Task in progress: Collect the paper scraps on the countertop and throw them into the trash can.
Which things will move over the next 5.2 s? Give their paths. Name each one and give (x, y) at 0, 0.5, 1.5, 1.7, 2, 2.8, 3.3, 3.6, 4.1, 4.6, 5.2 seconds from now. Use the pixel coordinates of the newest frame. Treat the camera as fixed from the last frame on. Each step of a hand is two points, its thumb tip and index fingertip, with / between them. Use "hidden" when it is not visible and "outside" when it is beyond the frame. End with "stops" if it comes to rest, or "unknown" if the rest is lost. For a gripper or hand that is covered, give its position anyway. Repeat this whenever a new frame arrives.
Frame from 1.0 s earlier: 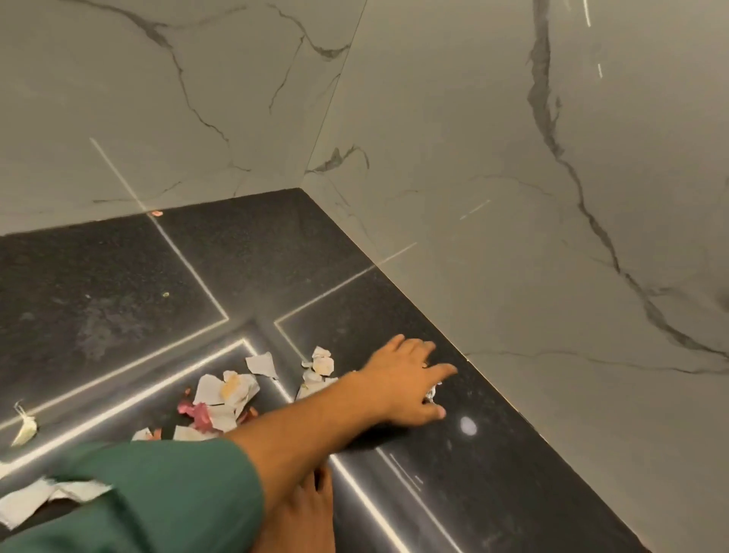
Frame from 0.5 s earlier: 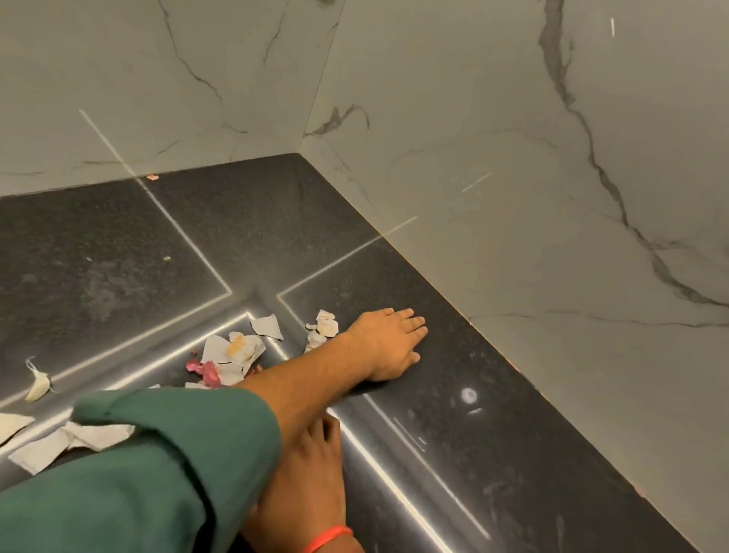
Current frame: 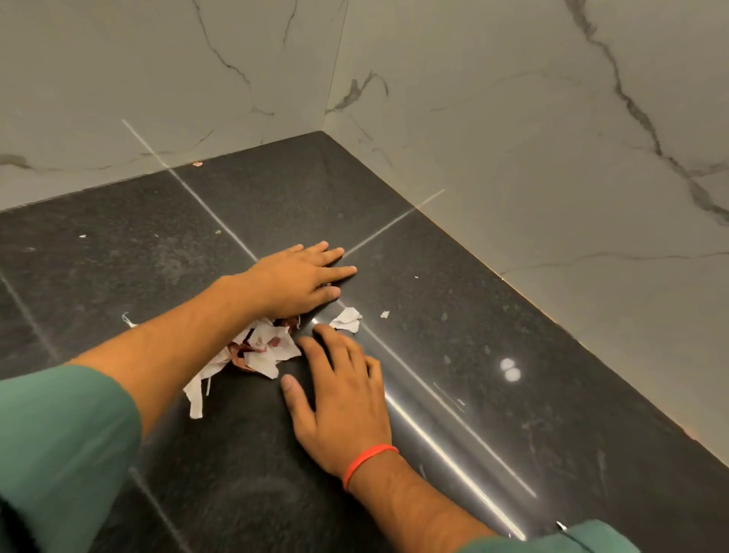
pile of paper scraps and peels: (264, 340) (248, 308) (251, 326) (251, 326) (268, 315) (272, 317) (263, 314) (244, 319) (244, 325) (341, 439) outside
left hand: (339, 288)/(357, 262) (374, 325)/(375, 287) (255, 365)/(184, 266) (249, 400)/(177, 295) (294, 370)/(241, 278) (286, 354)/(245, 282) (273, 345)/(224, 272) (267, 345)/(223, 274) (257, 350)/(239, 289) (358, 468)/(333, 386) outside/(457, 503)
right hand: (286, 380)/(301, 341) (287, 375)/(297, 339) (288, 376)/(300, 339) (289, 376)/(301, 339) (294, 376)/(302, 335) (288, 375)/(304, 339) (244, 298)/(281, 247) (236, 286)/(239, 279) (229, 328)/(233, 316) (330, 450)/(324, 425) outside

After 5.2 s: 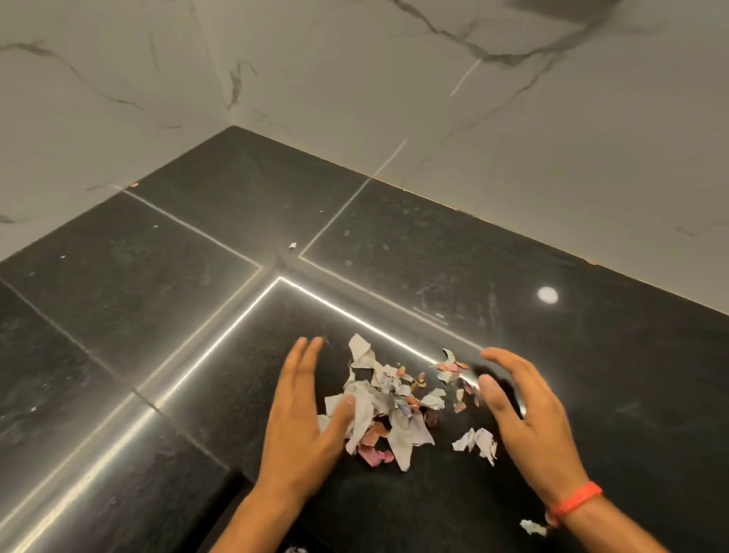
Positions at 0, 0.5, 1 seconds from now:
pile of paper scraps and peels: (385, 408) (419, 369) (447, 393)
left hand: (350, 392)/(317, 334) (417, 367)/(414, 337) (431, 372)/(433, 342)
right hand: (488, 379)/(479, 353) (431, 361)/(415, 343) (446, 366)/(424, 352)

